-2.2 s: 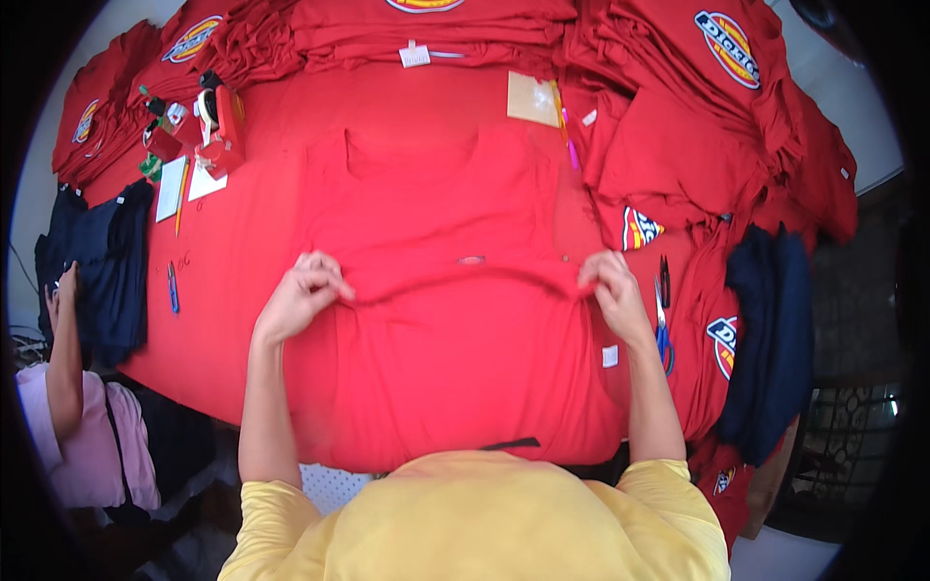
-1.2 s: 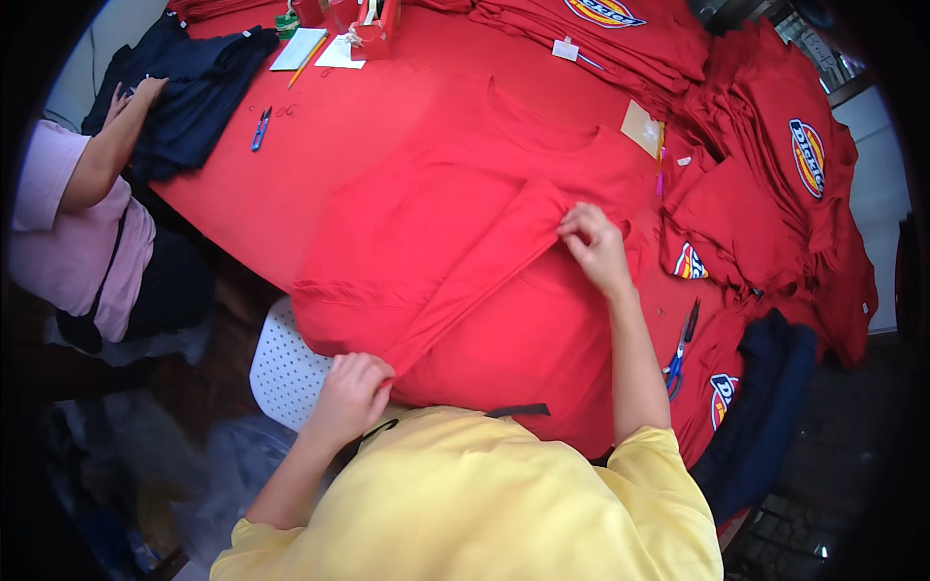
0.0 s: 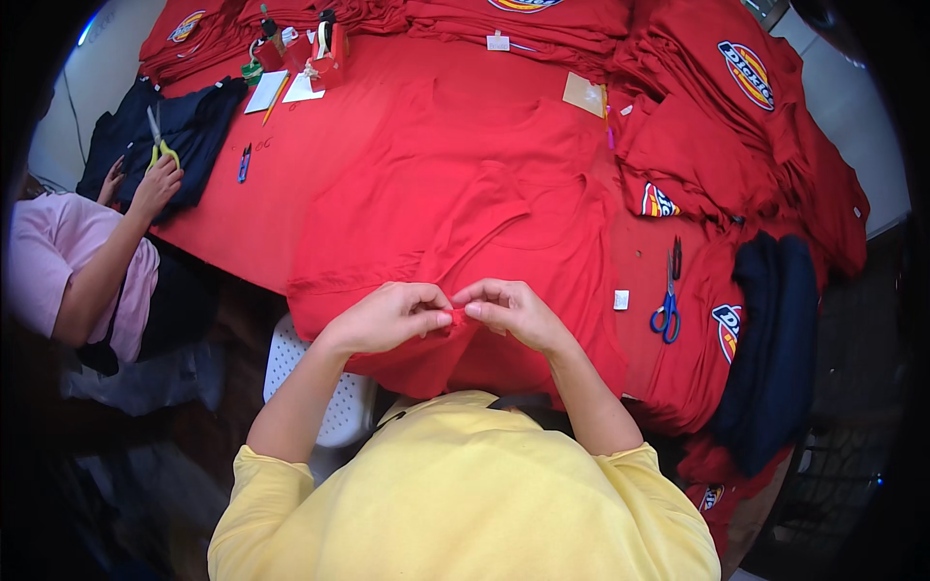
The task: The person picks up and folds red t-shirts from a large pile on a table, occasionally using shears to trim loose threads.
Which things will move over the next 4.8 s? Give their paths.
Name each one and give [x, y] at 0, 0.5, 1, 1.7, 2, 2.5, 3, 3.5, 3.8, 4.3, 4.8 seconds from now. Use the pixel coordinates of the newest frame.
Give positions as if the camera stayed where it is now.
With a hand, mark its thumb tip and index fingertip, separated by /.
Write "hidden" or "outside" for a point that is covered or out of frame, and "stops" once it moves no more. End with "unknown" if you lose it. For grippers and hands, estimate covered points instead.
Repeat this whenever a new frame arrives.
red Dickies sleeveless shirt: [453, 290] [498, 281] [519, 290] [480, 278] [475, 279] [469, 286] [480, 279] [486, 194] [463, 163] [458, 181] [442, 192]
left hand: [446, 320]/[444, 317] [413, 229]/[408, 219] [592, 187]/[588, 180] [509, 361]/[494, 341] [500, 364]/[487, 343] [501, 333]/[493, 318] [512, 325]/[504, 307] [208, 112]/[229, 102] [326, 227]/[326, 214] [289, 253]/[294, 242] [279, 268]/[283, 263]
right hand: [469, 310]/[466, 308] [563, 310]/[560, 299] [618, 368]/[630, 363] [512, 324]/[514, 315] [531, 233]/[529, 228] [557, 189]/[539, 197] [529, 319]/[529, 316] [742, 157]/[720, 136] [587, 226]/[602, 183] [611, 269]/[615, 239] [624, 303]/[624, 306]

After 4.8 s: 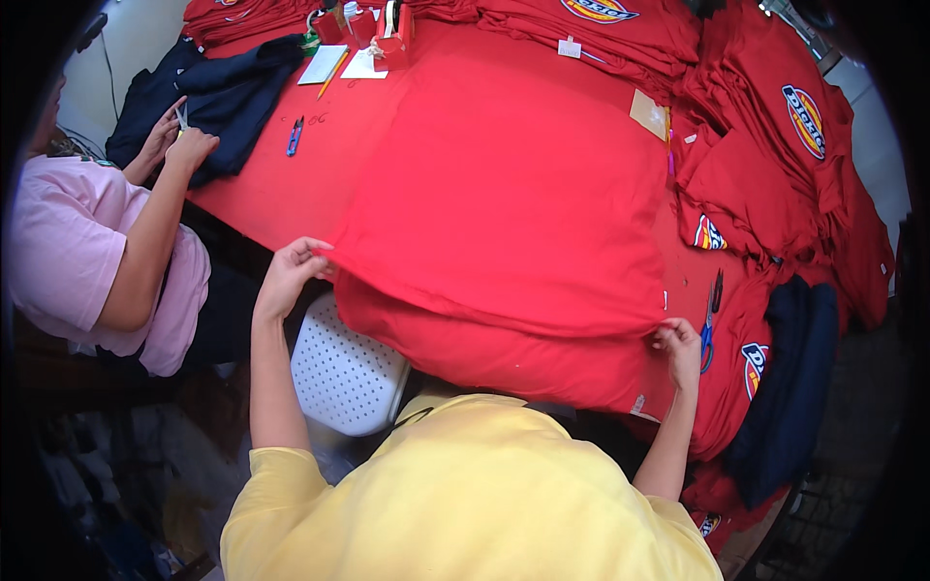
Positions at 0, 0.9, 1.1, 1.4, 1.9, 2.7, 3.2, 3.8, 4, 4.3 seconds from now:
red Dickies sleeveless shirt: [506, 196] [535, 191] [560, 191] [545, 200] [545, 245] [535, 244] [518, 386] outside outside [542, 355]
left hand: [323, 255]/[328, 250] [474, 241]/[464, 236] [504, 299]/[494, 292] [428, 294]/[443, 282] [544, 285]/[545, 272] [332, 154]/[315, 132] [485, 341]/[521, 345] [99, 512]/[147, 447] [142, 554]/[131, 450] [374, 208]/[381, 163]
right hand: [663, 327]/[663, 329] [518, 329]/[514, 320] [501, 286]/[500, 262] [582, 200]/[590, 179] [579, 262]/[590, 238] [632, 237]/[649, 217] [558, 395]/[524, 367] [812, 486]/[815, 449] [814, 503]/[817, 486] [774, 296]/[757, 283]

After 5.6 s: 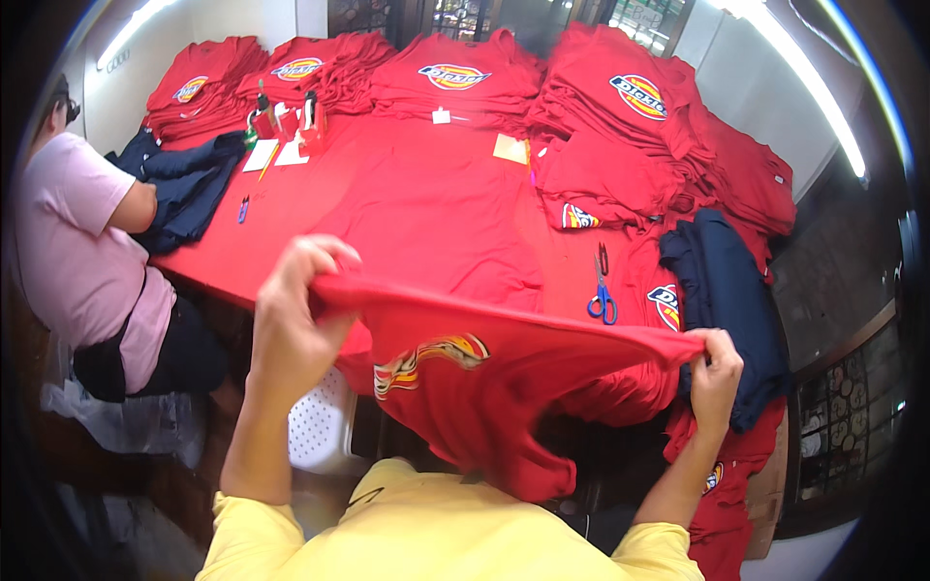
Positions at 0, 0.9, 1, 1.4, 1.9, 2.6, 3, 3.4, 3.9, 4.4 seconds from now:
red Dickies sleeveless shirt: [487, 378] [425, 316] [419, 278] [426, 291] [420, 282] [423, 283] [423, 283] [420, 269] [414, 285] [399, 271]
left hand: [362, 309]/[349, 280] [234, 327]/[236, 272] [282, 202]/[276, 169] [362, 202]/[354, 201] [361, 192]/[357, 193] [372, 190]/[366, 194] [373, 192]/[366, 193] [357, 204]/[359, 198] [347, 223]/[350, 220] [332, 311]/[318, 304]
right hand: [693, 337]/[696, 332] [630, 290]/[622, 262] [589, 196]/[589, 177] [500, 206]/[511, 201] [489, 197]/[500, 200] [483, 194]/[488, 205] [476, 199]/[487, 197] [485, 211]/[491, 208] [502, 238]/[492, 229] [364, 198]/[356, 193]

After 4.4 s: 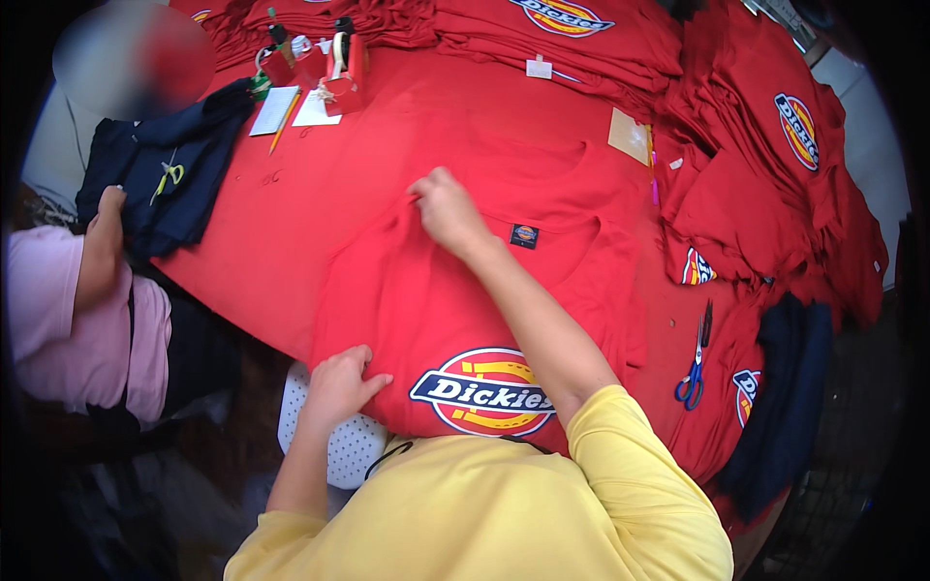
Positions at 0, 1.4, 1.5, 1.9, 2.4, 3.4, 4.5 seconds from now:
red Dickies sleeveless shirt: [477, 327] [475, 363] [475, 362] [484, 355] [509, 353] [508, 343] [497, 348]
black thread snips: [706, 324] [706, 324] [706, 324] [706, 324] [706, 324] [731, 314] [545, 385]
left hand: [384, 374]/[364, 361] [420, 343]/[407, 334] [444, 374]/[434, 361] [460, 405]/[450, 389] [470, 406]/[463, 400] [525, 374]/[517, 374] [516, 377]/[510, 375]
right hand: [430, 200]/[419, 190] [524, 385]/[529, 377] [523, 383]/[529, 376] [474, 403]/[479, 392] [485, 402]/[488, 394] [716, 303]/[720, 303] [536, 388]/[536, 355]

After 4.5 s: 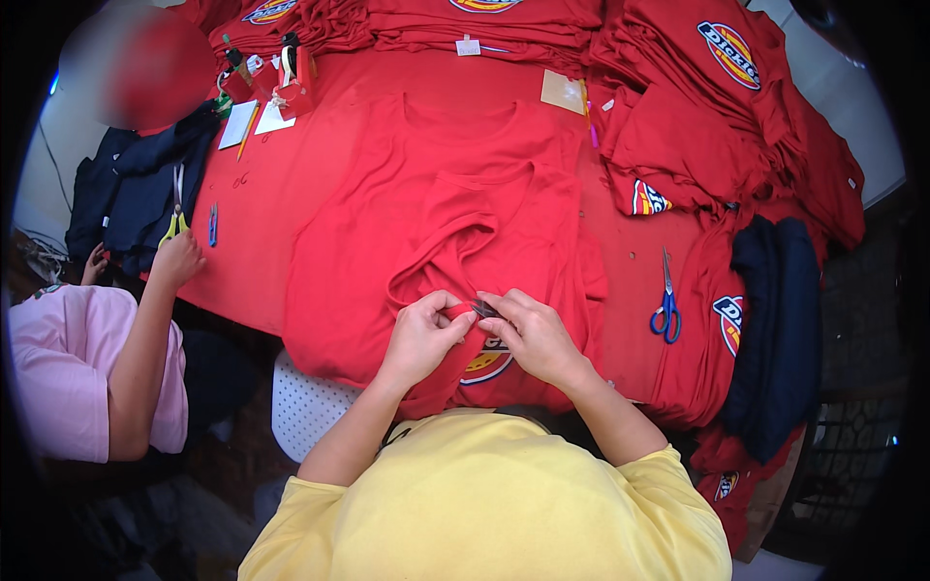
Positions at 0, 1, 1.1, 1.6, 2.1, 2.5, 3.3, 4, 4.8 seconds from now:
black thread snips: [490, 311] [485, 311] [485, 305] [485, 312] [489, 312] [499, 303] [487, 317] [498, 296] [673, 258]
left hand: [469, 316]/[465, 316] [470, 319]/[465, 318] [469, 320]/[465, 317] [468, 318]/[469, 316] [465, 321]/[458, 319] [466, 317]/[465, 315] [463, 318]/[465, 319] [465, 322]/[462, 317] [331, 281]/[328, 268]
right hand: [488, 323]/[485, 291] [487, 322]/[482, 292] [490, 318]/[484, 290] [488, 322]/[482, 294] [479, 318]/[480, 305] [477, 310]/[477, 302] [486, 331]/[486, 304] [497, 308]/[498, 281] [616, 286]/[615, 283]

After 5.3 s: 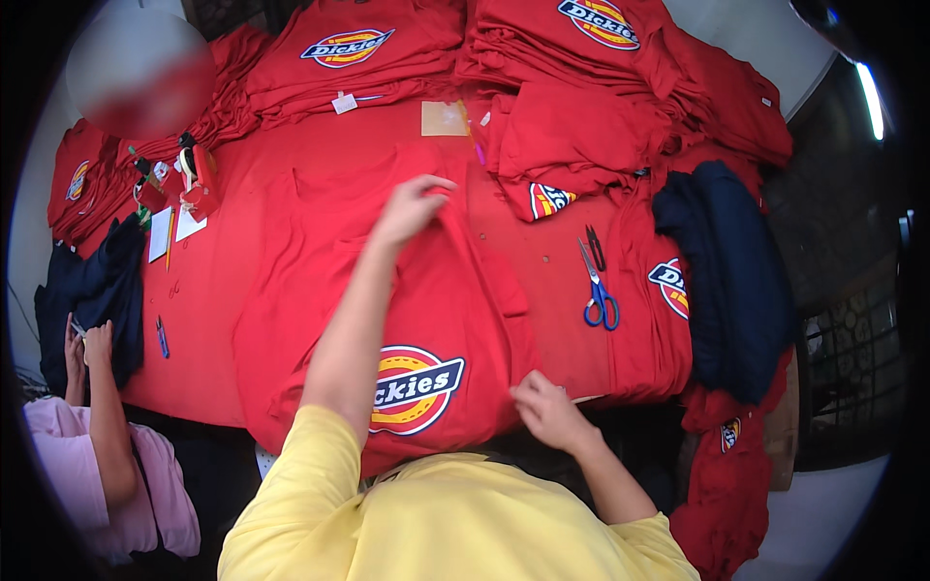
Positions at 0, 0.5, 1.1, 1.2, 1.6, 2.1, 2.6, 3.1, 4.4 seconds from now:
red Dickies sleeveless shirt: [407, 341] [380, 353] [386, 361] [383, 361] [386, 363] [318, 268] [327, 243] [136, 308] [349, 322]
left hand: [433, 204]/[436, 189] [439, 390]/[433, 376] [451, 406]/[443, 400] [452, 408]/[445, 399] [265, 432]/[258, 422] [193, 229]/[173, 191] [310, 335]/[306, 323] unknown
right hand: [515, 413]/[507, 397] [478, 411]/[464, 399] [477, 388]/[474, 378] [465, 408]/[463, 392] [583, 367]/[578, 364] [485, 132]/[486, 108] [436, 329]/[429, 318] [411, 326]/[407, 288] [426, 350]/[426, 318]

